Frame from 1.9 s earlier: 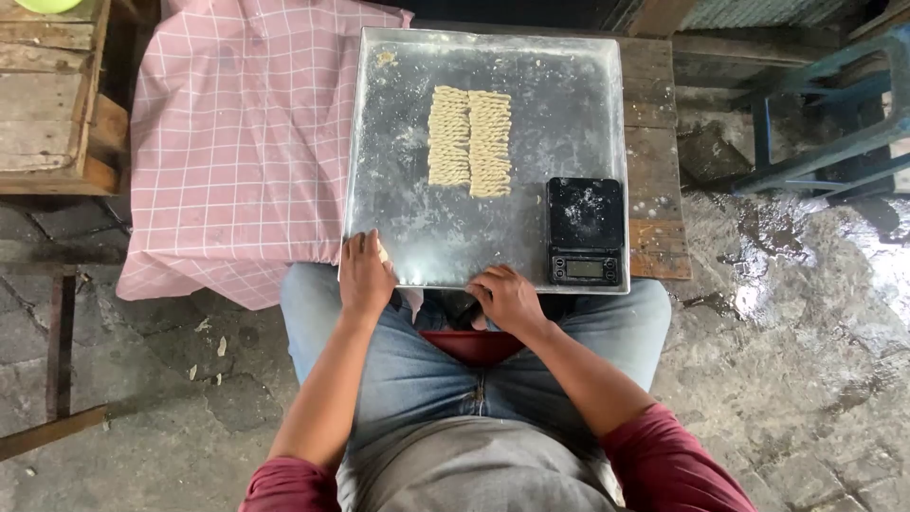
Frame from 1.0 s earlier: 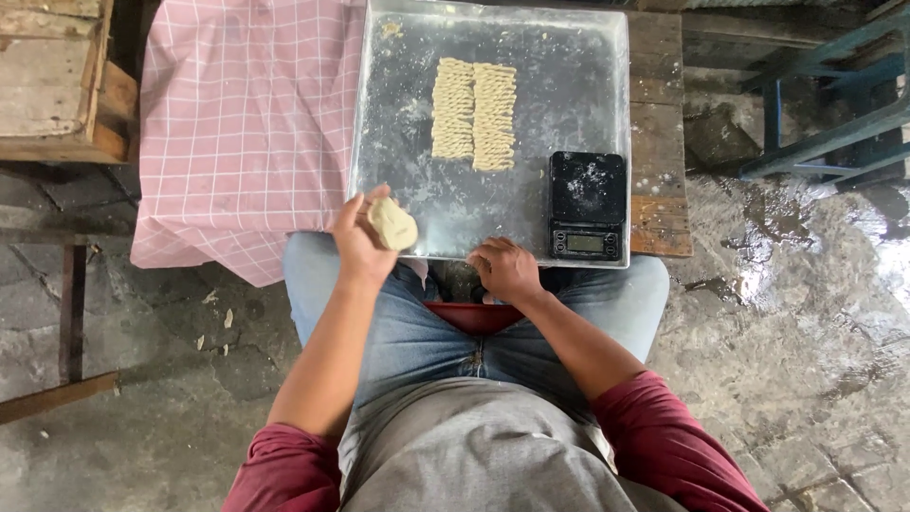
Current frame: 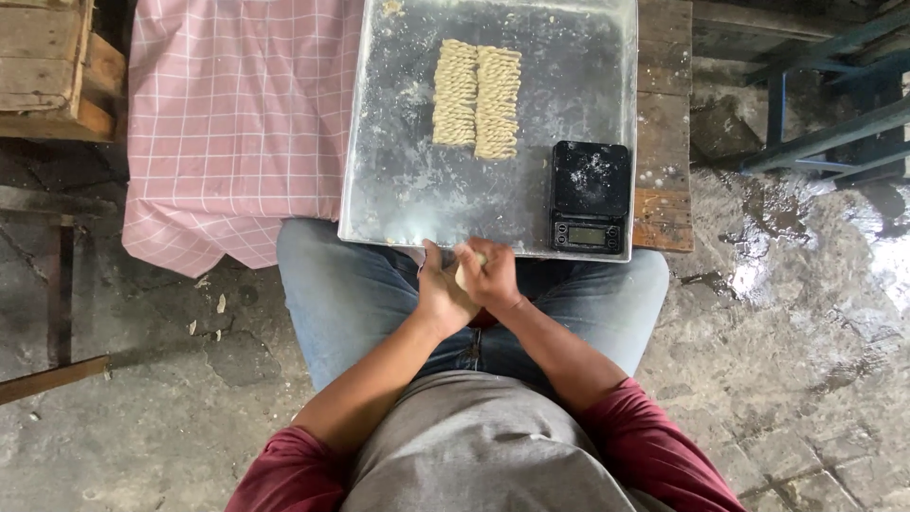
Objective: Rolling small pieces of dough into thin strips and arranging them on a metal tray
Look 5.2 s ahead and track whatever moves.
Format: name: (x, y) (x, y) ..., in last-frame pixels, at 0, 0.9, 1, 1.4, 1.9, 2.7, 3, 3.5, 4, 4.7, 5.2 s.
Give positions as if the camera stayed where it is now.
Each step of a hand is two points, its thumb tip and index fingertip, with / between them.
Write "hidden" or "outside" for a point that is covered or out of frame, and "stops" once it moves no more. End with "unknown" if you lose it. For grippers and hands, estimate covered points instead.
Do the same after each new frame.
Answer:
large lump of pale dough: (466, 273) (434, 243) (433, 245) (431, 250) (398, 216) (393, 200) (382, 198) stops
small piece of pale dough: hidden hidden hidden (448, 250) (469, 253) (596, 193) (596, 193) (587, 203) (494, 251) (487, 252) (484, 259)
left hand: (420, 236)/(468, 244) (458, 234)/(446, 243) (453, 242)/(438, 244) (450, 250)/(438, 255) (421, 217)/(402, 220) (390, 200)/(402, 192) (407, 199)/(401, 190) (410, 197)/(392, 172) (490, 252)/(495, 240) (485, 258)/(488, 249) (484, 262)/(485, 254)
right hand: (458, 246)/(466, 268) (450, 252)/(460, 206) (444, 257)/(444, 229) (444, 257)/(443, 241) (474, 251)/(471, 246) (610, 189)/(612, 189) (616, 204)/(618, 196) (597, 209)/(592, 200) (498, 254)/(498, 239) (490, 250)/(489, 245) (492, 259)/(492, 253)

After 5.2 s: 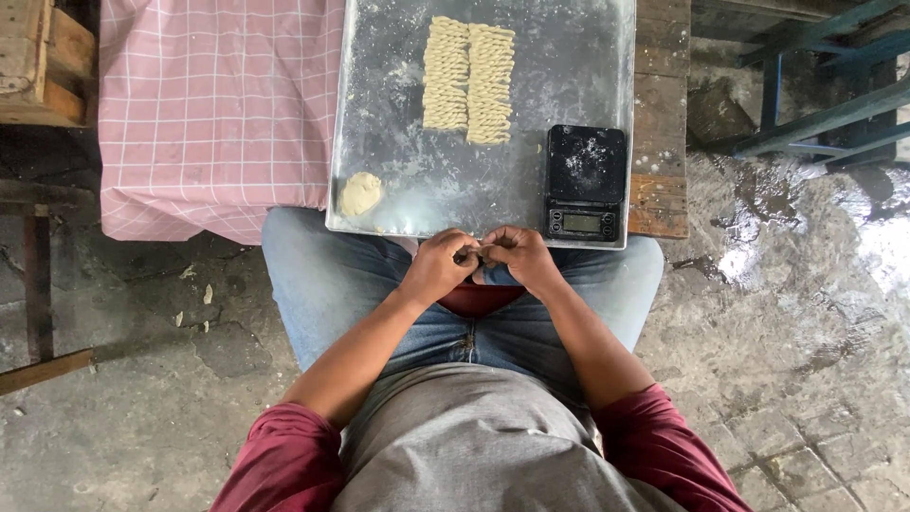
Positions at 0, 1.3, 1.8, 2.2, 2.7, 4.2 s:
small piece of pale dough: (476, 249) (590, 173) (517, 228) (524, 225) stops
left hand: (476, 252)/(478, 244) (362, 189)/(368, 184) (369, 184)/(367, 184) (375, 183)/(380, 177) (376, 187)/(374, 183) (376, 186)/(372, 182)
right hand: (484, 249)/(484, 242) (583, 173)/(594, 170) (513, 230)/(525, 228) (531, 214)/(516, 214) (527, 217)/(514, 209) (531, 212)/(518, 221)

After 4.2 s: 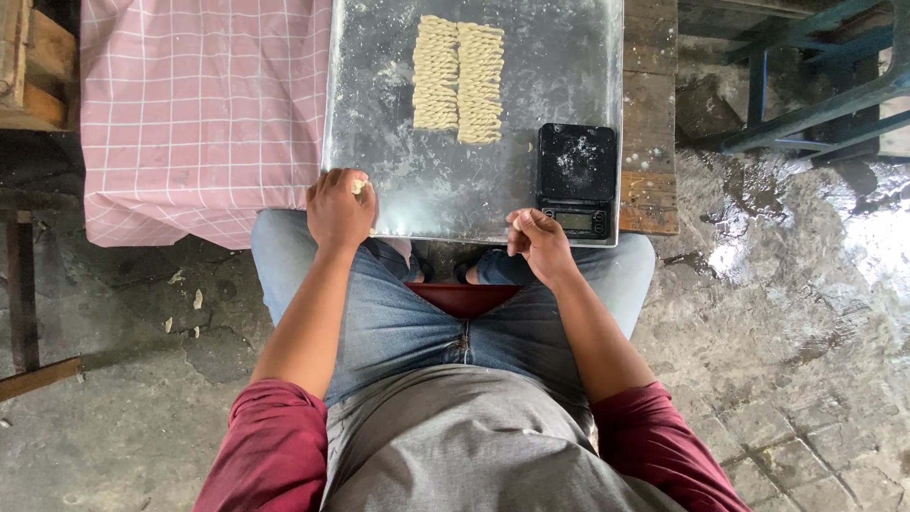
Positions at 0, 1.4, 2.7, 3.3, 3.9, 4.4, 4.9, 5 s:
small piece of pale dough: (516, 223) (500, 237) (502, 230) hidden hidden hidden hidden hidden
left hand: (366, 187)/(363, 183) (366, 188)/(362, 183) (367, 187)/(363, 184) (367, 184)/(365, 170) (356, 158)/(326, 120) (351, 166)/(335, 126) stops
right hand: (523, 211)/(510, 220) (497, 234)/(491, 225) (502, 230)/(495, 219) (476, 192)/(464, 181) (385, 168)/(368, 132) (419, 200)/(405, 166) (379, 175)/(368, 137) (407, 198)/(396, 163)

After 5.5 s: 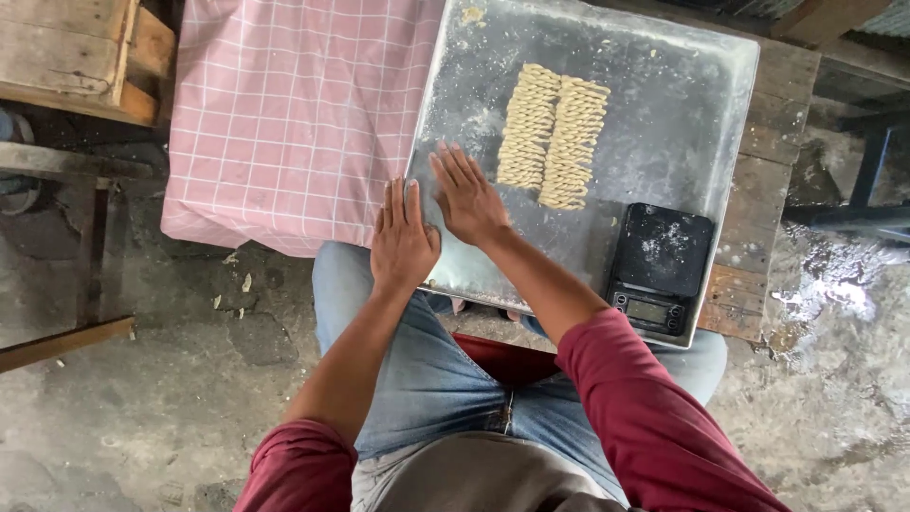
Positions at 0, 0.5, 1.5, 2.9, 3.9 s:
left hand: (424, 227)/(413, 182) (425, 227)/(415, 183) (425, 227)/(414, 182) (493, 264)/(480, 229) (487, 283)/(481, 244)
right hand: (433, 191)/(428, 155) (442, 211)/(434, 176) (444, 229)/(449, 184) (496, 260)/(486, 224) (498, 283)/(500, 244)

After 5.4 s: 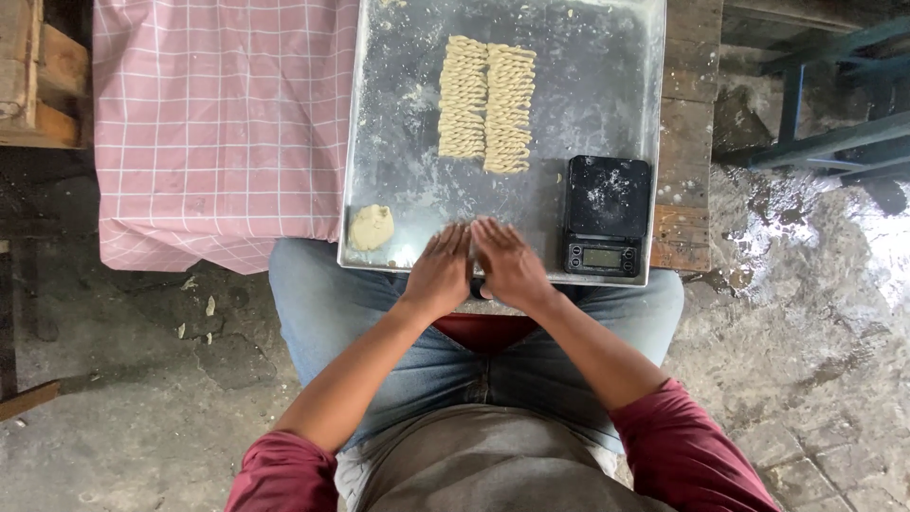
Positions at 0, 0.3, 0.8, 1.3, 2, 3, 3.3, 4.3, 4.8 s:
left hand: (472, 259)/(472, 235) (470, 238)/(468, 206) (464, 237)/(468, 207) (460, 238)/(461, 218) (465, 243)/(462, 211) (456, 238)/(459, 211) (455, 243)/(456, 215) (458, 252)/(453, 221) (470, 246)/(471, 211)
right hand: (494, 263)/(470, 229) (474, 237)/(472, 197) (474, 236)/(474, 201) (469, 253)/(470, 218) (468, 243)/(470, 207) (462, 245)/(465, 210) (460, 249)/(466, 213) (471, 261)/(482, 223) (467, 249)/(477, 212)

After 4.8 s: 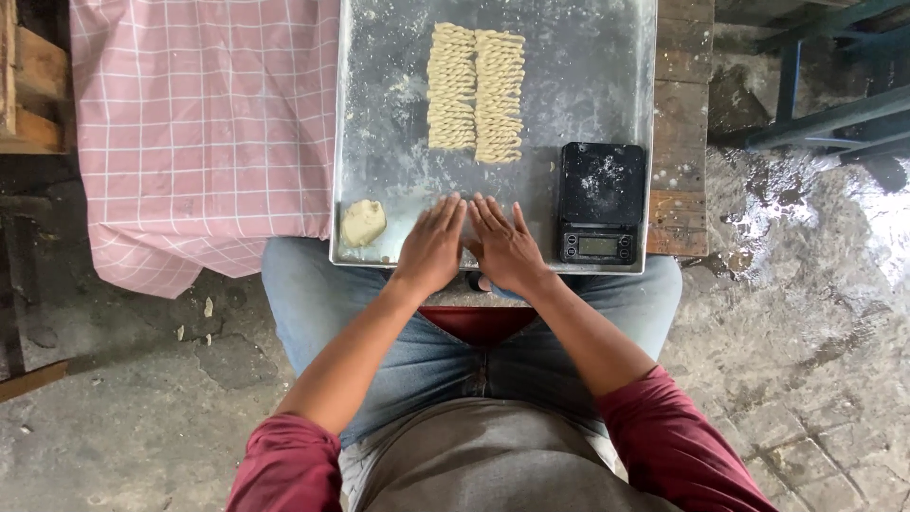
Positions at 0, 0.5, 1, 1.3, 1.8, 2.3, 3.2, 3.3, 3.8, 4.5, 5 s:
left hand: (463, 240)/(464, 203) (465, 237)/(462, 204) (466, 233)/(461, 201) (464, 239)/(457, 203) (446, 240)/(435, 207) (442, 237)/(424, 204) (442, 228)/(428, 194) (430, 225)/(423, 197) (441, 222)/(438, 225) (445, 238)/(450, 227) (472, 210)/(478, 205)
right hand: (461, 242)/(469, 204) (468, 245)/(476, 203) (474, 238)/(484, 197) (481, 248)/(492, 207) (481, 250)/(492, 209) (488, 251)/(501, 211) (505, 225)/(515, 191) (512, 220)/(515, 193) (504, 224)/(497, 220) (476, 237)/(474, 229) (483, 243)/(487, 242)

